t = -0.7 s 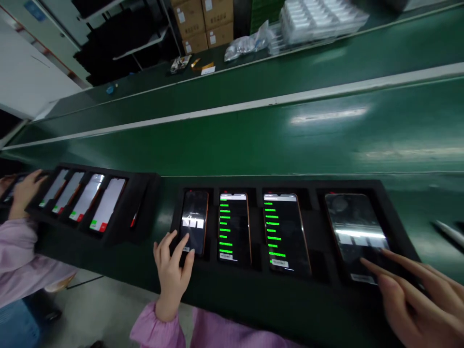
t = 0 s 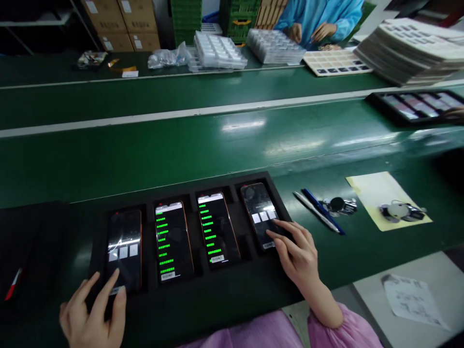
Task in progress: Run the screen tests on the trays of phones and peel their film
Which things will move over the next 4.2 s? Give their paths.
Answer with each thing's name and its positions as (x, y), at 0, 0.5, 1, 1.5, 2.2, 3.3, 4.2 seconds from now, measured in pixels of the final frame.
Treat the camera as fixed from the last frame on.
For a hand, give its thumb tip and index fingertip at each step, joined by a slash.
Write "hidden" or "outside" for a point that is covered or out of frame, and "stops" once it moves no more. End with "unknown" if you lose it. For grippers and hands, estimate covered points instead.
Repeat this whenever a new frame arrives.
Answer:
left hand: (122, 289)/(115, 273) (121, 286)/(118, 271) (122, 277)/(117, 264) (120, 276)/(105, 262) (123, 292)/(115, 272) (126, 291)/(121, 275) (126, 289)/(123, 271)
right hand: (279, 237)/(267, 232) (266, 231)/(259, 221) (225, 254)/(220, 242) (223, 259)/(218, 245) (223, 257)/(219, 245) (221, 247)/(218, 240) (175, 271)/(178, 258)

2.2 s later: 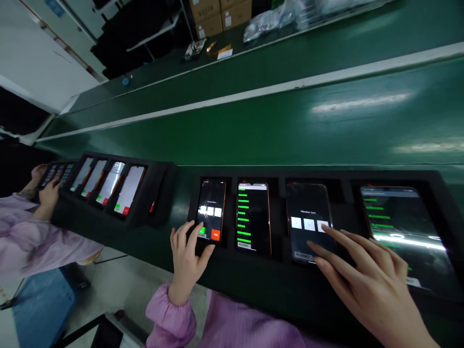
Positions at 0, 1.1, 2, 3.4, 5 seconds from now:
left hand: (208, 241)/(202, 224) (209, 242)/(206, 228) (210, 241)/(207, 227) (205, 248)/(193, 227) (252, 251)/(243, 230)
right hand: (319, 260)/(310, 244) (319, 247)/(311, 238) (260, 246)/(259, 236) (261, 244)/(258, 235) (459, 301)/(423, 282)

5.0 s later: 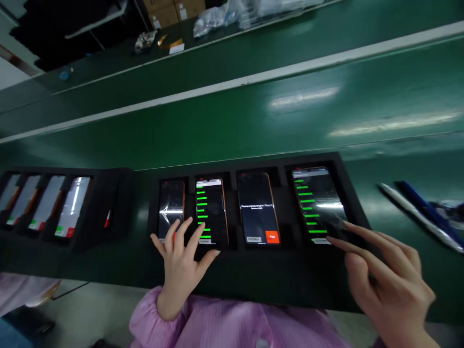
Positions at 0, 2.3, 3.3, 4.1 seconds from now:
black foam phone tray: (246, 208) (241, 191) (248, 210) (248, 210)
orange-edged smartphone: (320, 203) (320, 203) hidden (331, 207)
left hand: (211, 245)/(203, 225) (180, 146)/(175, 138) (169, 178)/(167, 175) (219, 180)/(209, 174)
right hand: (347, 248)/(328, 240) (338, 147)/(346, 134) unknown

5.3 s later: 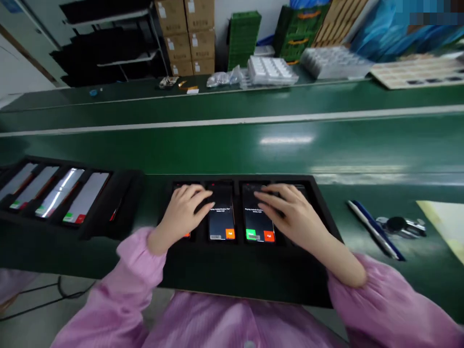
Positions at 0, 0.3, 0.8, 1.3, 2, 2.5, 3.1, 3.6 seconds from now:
left hand: (211, 205)/(212, 195) (178, 244)/(181, 233) (200, 252)/(206, 236) (178, 209)/(176, 199) (197, 207)/(198, 201) (213, 207)/(213, 199) (202, 204)/(203, 195) (175, 206)/(177, 197)
right hand: (260, 205)/(252, 200) (260, 250)/(253, 239) (321, 251)/(305, 243) (306, 215)/(297, 207) (285, 202)/(283, 199) (288, 202)/(286, 198) (249, 201)/(248, 197) (251, 199)/(248, 197)

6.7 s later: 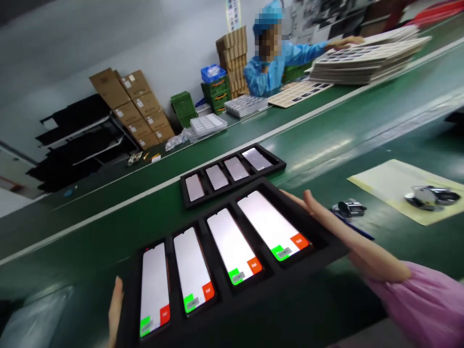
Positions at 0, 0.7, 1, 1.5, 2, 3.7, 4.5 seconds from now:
black foam phone tray: (214, 256) (222, 266) stops
clear screen film: (272, 224) (272, 224) (272, 224) (272, 224) (270, 236) (255, 233) (255, 233)
clear screen film: (233, 246) (233, 246) (233, 246) (233, 246) (233, 246) (241, 258) (205, 229)
left hand: (138, 264)/(152, 260) (215, 227)/(215, 230) (218, 221)/(218, 227) (306, 278)/(300, 285) (231, 248)/(246, 241) (175, 249)/(179, 244) (169, 254)/(168, 256)
right hand: (303, 188)/(268, 192) (255, 205)/(257, 206) (250, 208)/(257, 209) (320, 258)/(326, 282) (308, 245)/(300, 258) (247, 273)/(249, 284) (224, 216)/(224, 216)

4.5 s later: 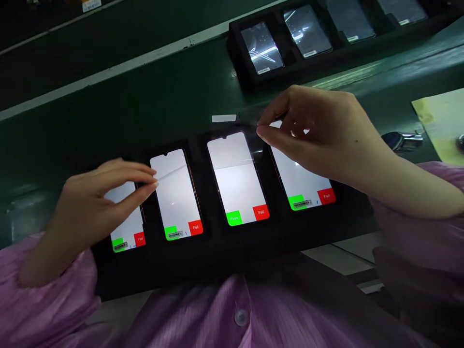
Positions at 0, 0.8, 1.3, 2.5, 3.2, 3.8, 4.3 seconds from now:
black foam phone tray: (207, 193) (207, 193) (207, 193) (207, 193) (207, 193) (202, 197) (194, 217)
clear screen film: (210, 150) (249, 184) stops
clear screen film: (176, 195) (178, 242) (181, 210) (182, 185) (153, 208) stops
clear screen film: (126, 215) (126, 215) (126, 215) (126, 215) (106, 243) (132, 166) (131, 166)
left hand: (156, 183)/(156, 184) (101, 276)/(121, 277) (106, 198)/(115, 191) (91, 294)/(103, 288) (49, 238)/(68, 236) (77, 161)/(114, 160) (59, 183)/(90, 169)

